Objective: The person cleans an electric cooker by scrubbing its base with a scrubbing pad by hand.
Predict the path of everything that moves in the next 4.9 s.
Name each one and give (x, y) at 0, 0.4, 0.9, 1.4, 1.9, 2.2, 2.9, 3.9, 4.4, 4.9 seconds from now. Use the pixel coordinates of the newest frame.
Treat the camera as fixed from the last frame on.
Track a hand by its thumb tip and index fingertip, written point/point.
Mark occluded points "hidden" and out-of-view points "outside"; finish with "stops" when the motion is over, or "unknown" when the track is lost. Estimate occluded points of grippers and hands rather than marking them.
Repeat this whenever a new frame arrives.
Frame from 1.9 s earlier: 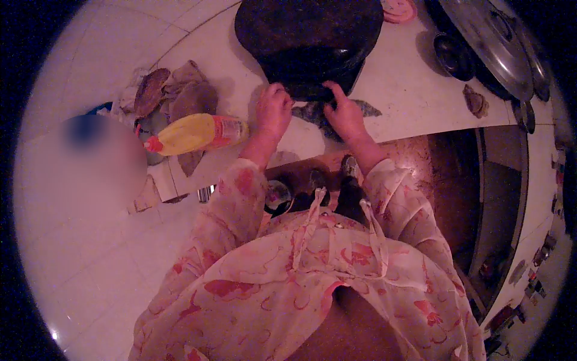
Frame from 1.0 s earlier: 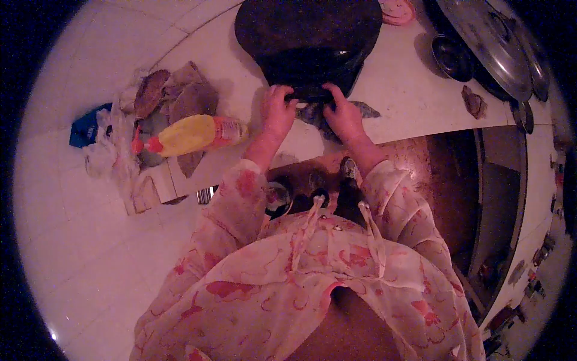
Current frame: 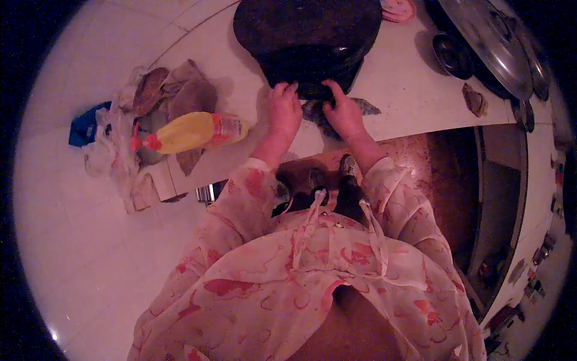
dark steel wool scrubbing pad: (330, 102) (330, 102) (333, 103) (330, 103) (342, 104) (349, 68) (348, 68) (338, 67) hidden hidden
left hand: (296, 96)/(297, 84) (299, 90)/(298, 83) (298, 89)/(298, 85) (304, 90)/(303, 84) (312, 80)/(310, 72) (323, 59)/(314, 40) (322, 71)/(316, 43) (308, 53)/(301, 44) (274, 56)/(276, 48) (254, 51)/(261, 46)
right hand: (327, 104)/(328, 82) (329, 104)/(329, 82) (330, 104)/(331, 83) (329, 103)/(328, 83) (353, 84)/(358, 81) (361, 53)/(365, 50) (361, 55)/(364, 57) (339, 61)/(342, 61) (323, 61)/(322, 61) (318, 45)/(316, 43)

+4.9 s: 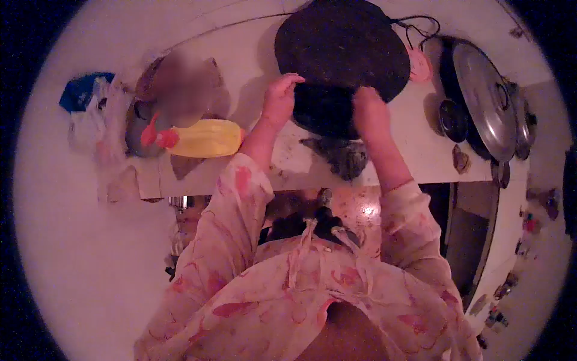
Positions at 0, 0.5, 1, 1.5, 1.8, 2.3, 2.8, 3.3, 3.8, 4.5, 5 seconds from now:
dark steel wool scrubbing pad: hidden hidden (355, 101) (372, 146) stops
left hand: (294, 83)/(302, 80) (289, 80)/(293, 70) (303, 91)/(301, 80) (318, 137)/(312, 117) (325, 137)/(328, 122) (330, 138)/(332, 130) (331, 137)/(333, 127) (330, 139)/(330, 135) (331, 141)/(334, 138) (331, 144)/(333, 141) (310, 130)/(314, 118)
right hand: (358, 99)/(357, 96) (343, 87)/(343, 84) (352, 96)/(355, 94) (370, 141)/(373, 141) stops

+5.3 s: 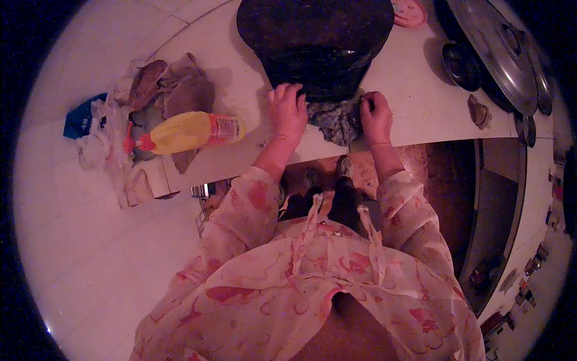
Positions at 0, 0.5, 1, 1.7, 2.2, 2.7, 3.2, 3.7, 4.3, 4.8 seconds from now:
dark steel wool scrubbing pad: (369, 105) (369, 105) (370, 105) (371, 105) (375, 106) (409, 143) (413, 116) (384, 95) (318, 95) (408, 77)
grey cleaning rag: (337, 120) (337, 120) (337, 120) (337, 120) (337, 120) (372, 132) (400, 97) (359, 78) (312, 81) (395, 65)
left hand: (303, 97)/(302, 86) (303, 98)/(302, 87) (297, 96)/(297, 88) (299, 88)/(297, 86) (283, 120)/(282, 108) (284, 121)/(285, 115) (309, 134)/(312, 125) (289, 126)/(289, 117) (298, 92)/(300, 83) (287, 105)/(287, 94)
right hand: (364, 100)/(368, 98) (365, 101)/(368, 98) (365, 101)/(369, 98) (366, 100)/(369, 99) (365, 105)/(372, 96) (397, 143)/(401, 135) (406, 121)/(415, 102) (365, 99)/(374, 80) (320, 104)/(316, 89) (402, 76)/(404, 60)

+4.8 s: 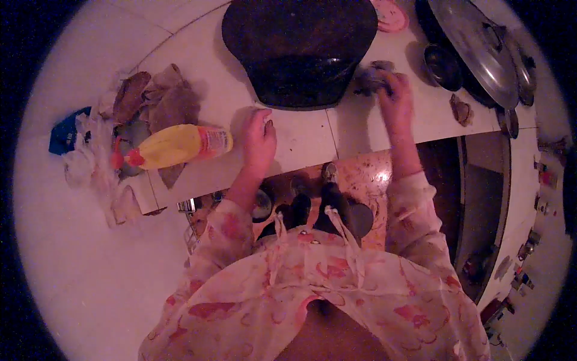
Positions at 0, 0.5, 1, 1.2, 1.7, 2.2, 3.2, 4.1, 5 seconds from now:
dark steel wool scrubbing pad: (386, 90) (349, 143) (388, 124) (387, 124) (387, 124) (387, 124) (386, 123) (386, 123) (406, 127)
grey cleaning rag: (372, 79) (336, 118) (372, 100) (372, 99) (372, 99) (372, 99) (371, 98) (370, 98) (378, 105)
left hand: (271, 125)/(270, 114) (307, 118)/(311, 100) (307, 115)/(313, 100) (301, 117)/(308, 105) (299, 114)/(306, 102) (306, 117)/(315, 103) (286, 111)/(295, 91) (302, 103)/(302, 94) (281, 107)/(280, 102)
right hand: (380, 89)/(381, 73) (349, 143)/(348, 126) (383, 119)/(389, 108) stops

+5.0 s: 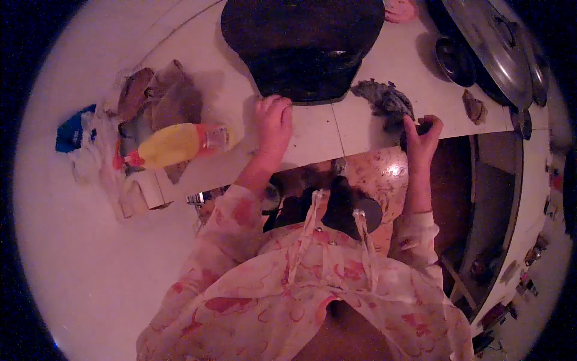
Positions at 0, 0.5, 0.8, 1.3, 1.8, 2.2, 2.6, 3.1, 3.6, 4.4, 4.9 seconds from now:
dark steel wool scrubbing pad: (421, 128) (351, 111) (354, 107) (346, 114) (340, 98) (335, 99) (336, 99) (349, 97) hidden hidden hidden
left hand: (290, 108)/(288, 102) (300, 113)/(297, 103) (308, 102)/(302, 86) (304, 99)/(299, 81) (302, 101)/(298, 82) (301, 101)/(297, 81) (303, 100)/(299, 80) stops
right hand: (406, 118)/(424, 115) (349, 119)/(358, 92) (354, 113)/(360, 90) (341, 117)/(346, 92) (339, 96)/(342, 85) (337, 103)/(337, 94) (341, 102)/(341, 97) (351, 99)/(353, 95) (338, 97)/(339, 92) (338, 101)/(339, 97) (337, 102)/(337, 99)

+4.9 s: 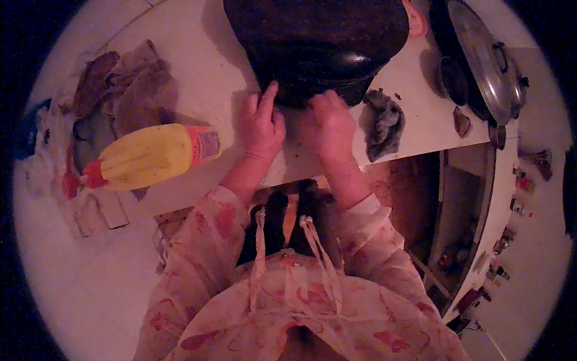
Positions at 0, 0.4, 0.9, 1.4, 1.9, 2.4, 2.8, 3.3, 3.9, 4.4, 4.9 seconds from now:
dark steel wool scrubbing pad: hidden hidden (333, 109) (341, 126) (348, 141) (346, 138) (345, 139) (344, 122) (331, 102) (307, 114) (281, 127)
left hand: (277, 111)/(277, 83) (278, 109)/(280, 82) (279, 112)/(279, 83) (278, 110)/(280, 83) (298, 121)/(308, 104) (327, 108)/(329, 95) (323, 108)/(328, 102) (307, 107)/(309, 97) (280, 103)/(285, 91) (276, 103)/(283, 91) (290, 133)/(279, 111)
right hand: (318, 111)/(319, 108) (318, 111)/(319, 105) (331, 109)/(333, 108) (326, 112)/(325, 105) (348, 139)/(350, 131) (343, 136)/(347, 128) (342, 137)/(346, 129) (337, 120)/(345, 110) (332, 106)/(333, 103) (324, 106)/(326, 102) (293, 123)/(293, 109)

